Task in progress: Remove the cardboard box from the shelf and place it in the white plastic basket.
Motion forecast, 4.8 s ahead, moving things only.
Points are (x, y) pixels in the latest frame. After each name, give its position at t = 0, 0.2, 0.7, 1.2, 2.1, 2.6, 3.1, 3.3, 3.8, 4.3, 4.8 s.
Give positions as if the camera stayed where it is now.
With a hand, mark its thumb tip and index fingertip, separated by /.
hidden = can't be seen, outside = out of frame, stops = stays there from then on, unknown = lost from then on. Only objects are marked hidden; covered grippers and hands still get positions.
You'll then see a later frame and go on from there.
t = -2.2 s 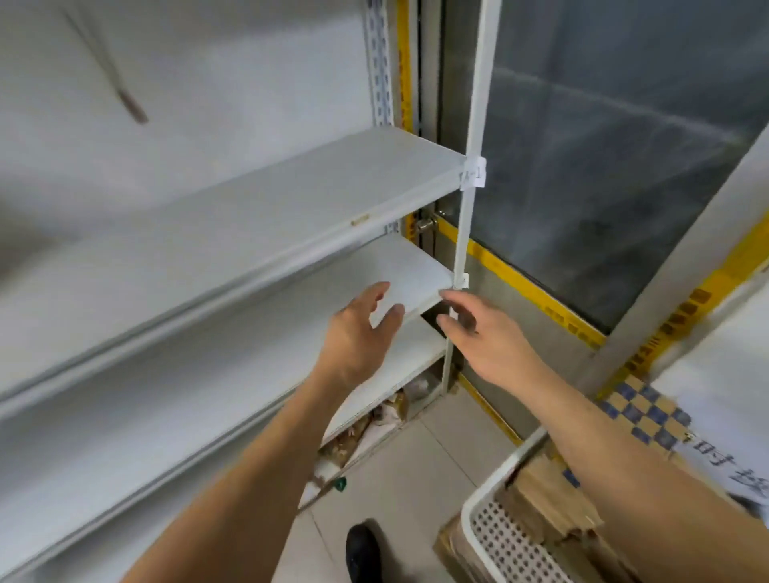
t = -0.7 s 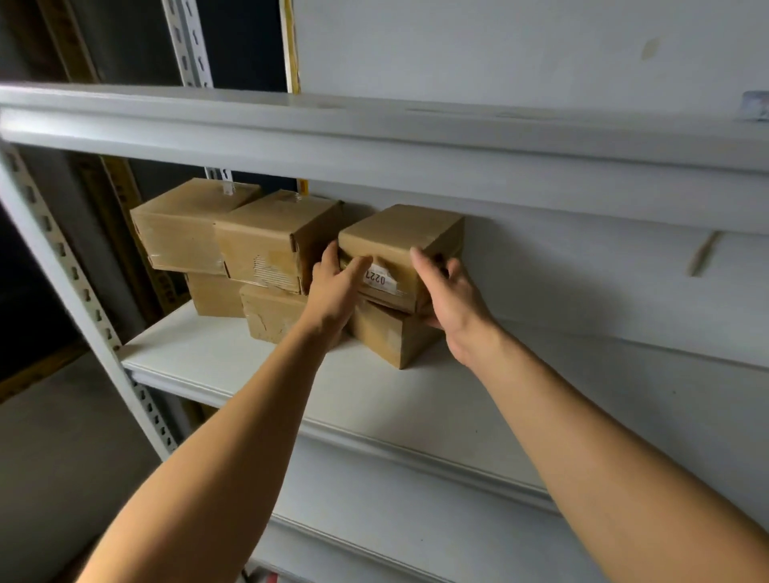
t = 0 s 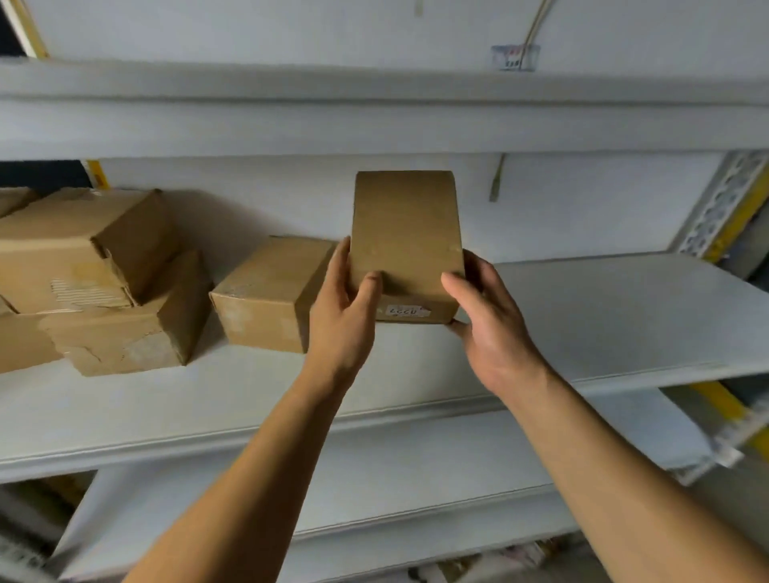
brown cardboard box with small white label: (406, 245) (536, 288) outside outside outside stops
brown cardboard box with clear tape: (274, 292) (274, 292) (274, 292) (274, 292) (274, 292) (274, 292) (274, 292) (274, 292) (274, 292) (291, 294) (396, 279)
left hand: (376, 270)/(353, 237) (494, 324)/(472, 278) outside outside outside outside (605, 454)/(571, 408) (441, 390)/(409, 356) (251, 311)/(208, 284) (263, 285)/(249, 288) (370, 312)/(363, 282)
right hand: (445, 279)/(449, 253) (574, 342)/(581, 303) outside unknown

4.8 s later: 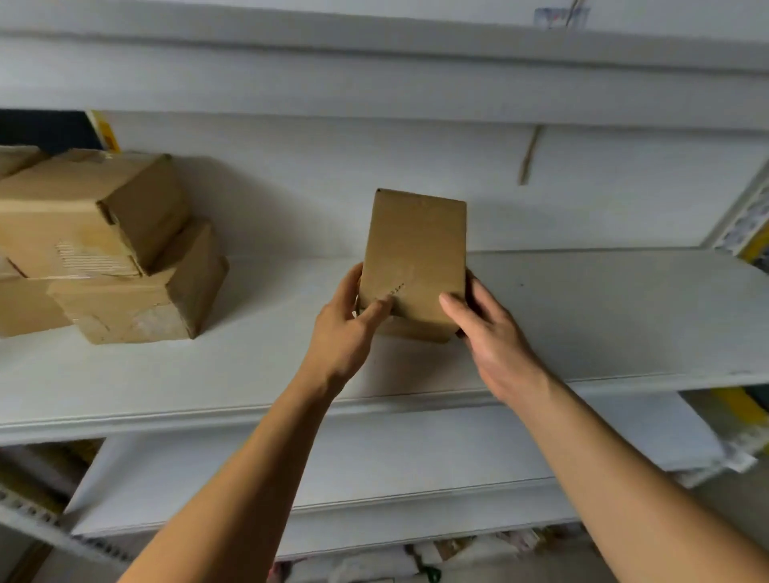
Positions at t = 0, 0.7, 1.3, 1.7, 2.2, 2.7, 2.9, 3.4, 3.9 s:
brown cardboard box with clear tape: (415, 262) outside outside hidden hidden hidden hidden hidden hidden
left hand: (386, 296)/(381, 264) outside outside unknown
right hand: (445, 301)/(448, 268) outside unknown

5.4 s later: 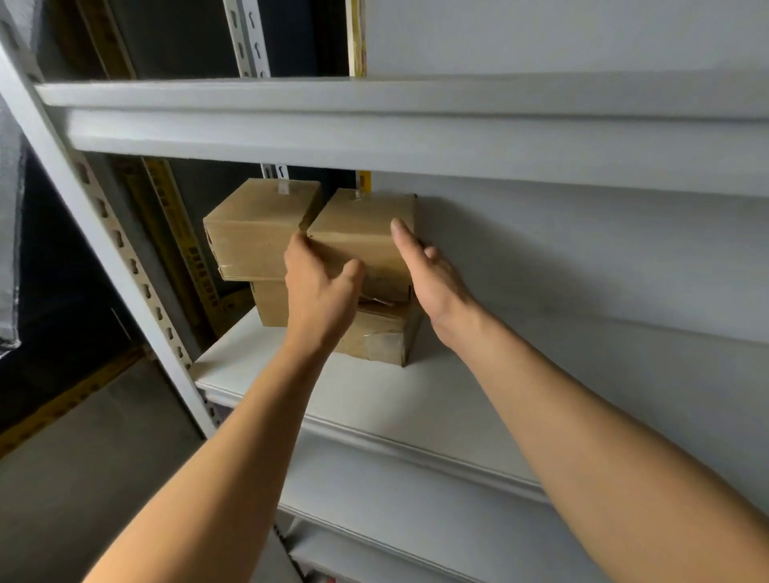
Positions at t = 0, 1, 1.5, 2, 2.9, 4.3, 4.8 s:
worn brown cardboard box: (382, 331) hidden hidden hidden hidden (389, 300) (535, 307)
left hand: (361, 259)/(320, 235) outside unknown

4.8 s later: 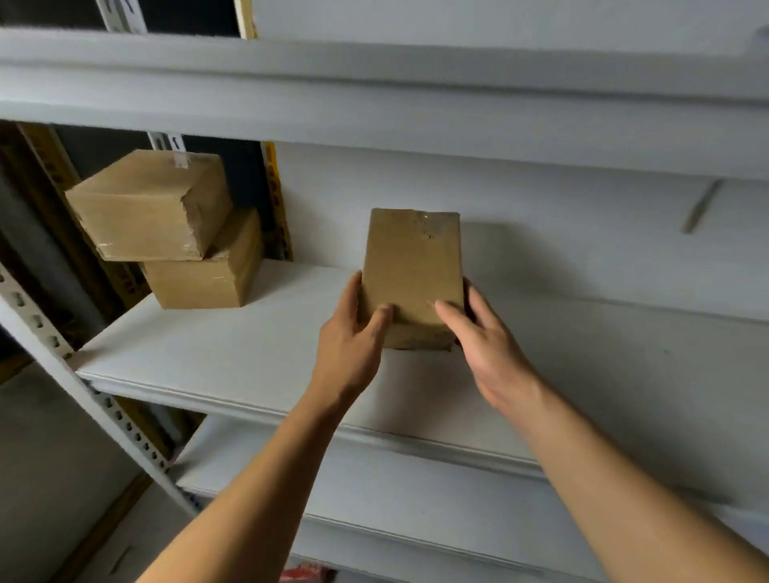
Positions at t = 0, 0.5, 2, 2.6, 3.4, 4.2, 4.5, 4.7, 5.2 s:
worn brown cardboard box: (412, 276) outside hidden hidden hidden hidden hidden hidden hidden
brown cardboard box with taped edge: (150, 204) (150, 204) (150, 204) (150, 204) (150, 204) (150, 204) (150, 204) (155, 203) (185, 200)
left hand: (387, 300)/(364, 269) (755, 474)/(733, 400) unknown
right hand: (436, 302)/(441, 272) outside unknown

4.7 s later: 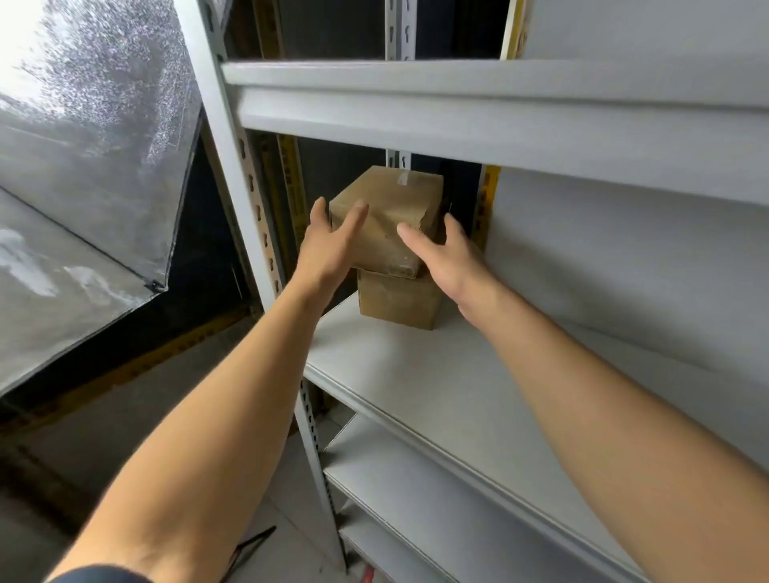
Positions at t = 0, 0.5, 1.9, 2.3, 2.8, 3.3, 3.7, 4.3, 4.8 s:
brown cardboard box with taped edge: (387, 219) (426, 222) hidden hidden hidden hidden hidden hidden hidden
left hand: (368, 201)/(326, 195) (403, 235)/(376, 225) unknown
right hand: (399, 217)/(444, 208) (456, 240)/(468, 235) unknown

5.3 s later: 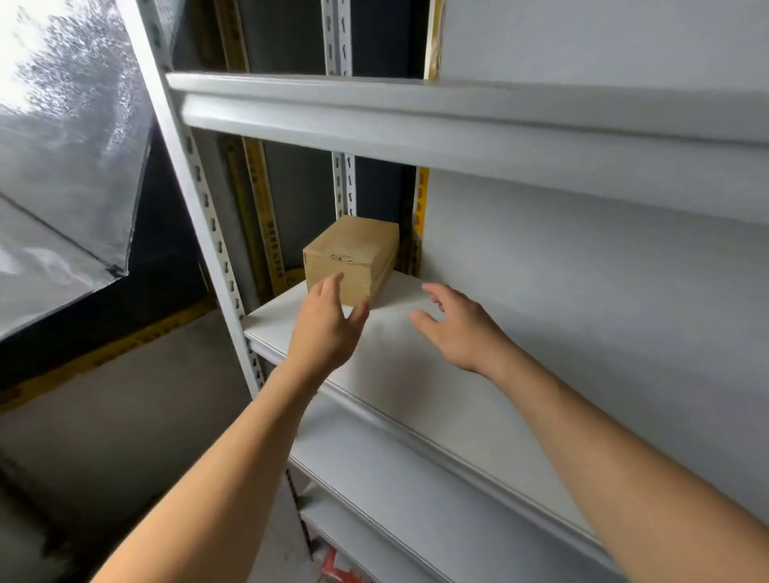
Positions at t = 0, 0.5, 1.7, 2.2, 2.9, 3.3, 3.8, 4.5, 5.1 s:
brown cardboard box with A-2 label: (352, 258) (347, 257) outside hidden hidden hidden hidden hidden hidden
left hand: (369, 295)/(341, 271) (320, 234)/(299, 235) outside unknown
right hand: (413, 308)/(425, 280) (357, 244)/(376, 257) outside unknown

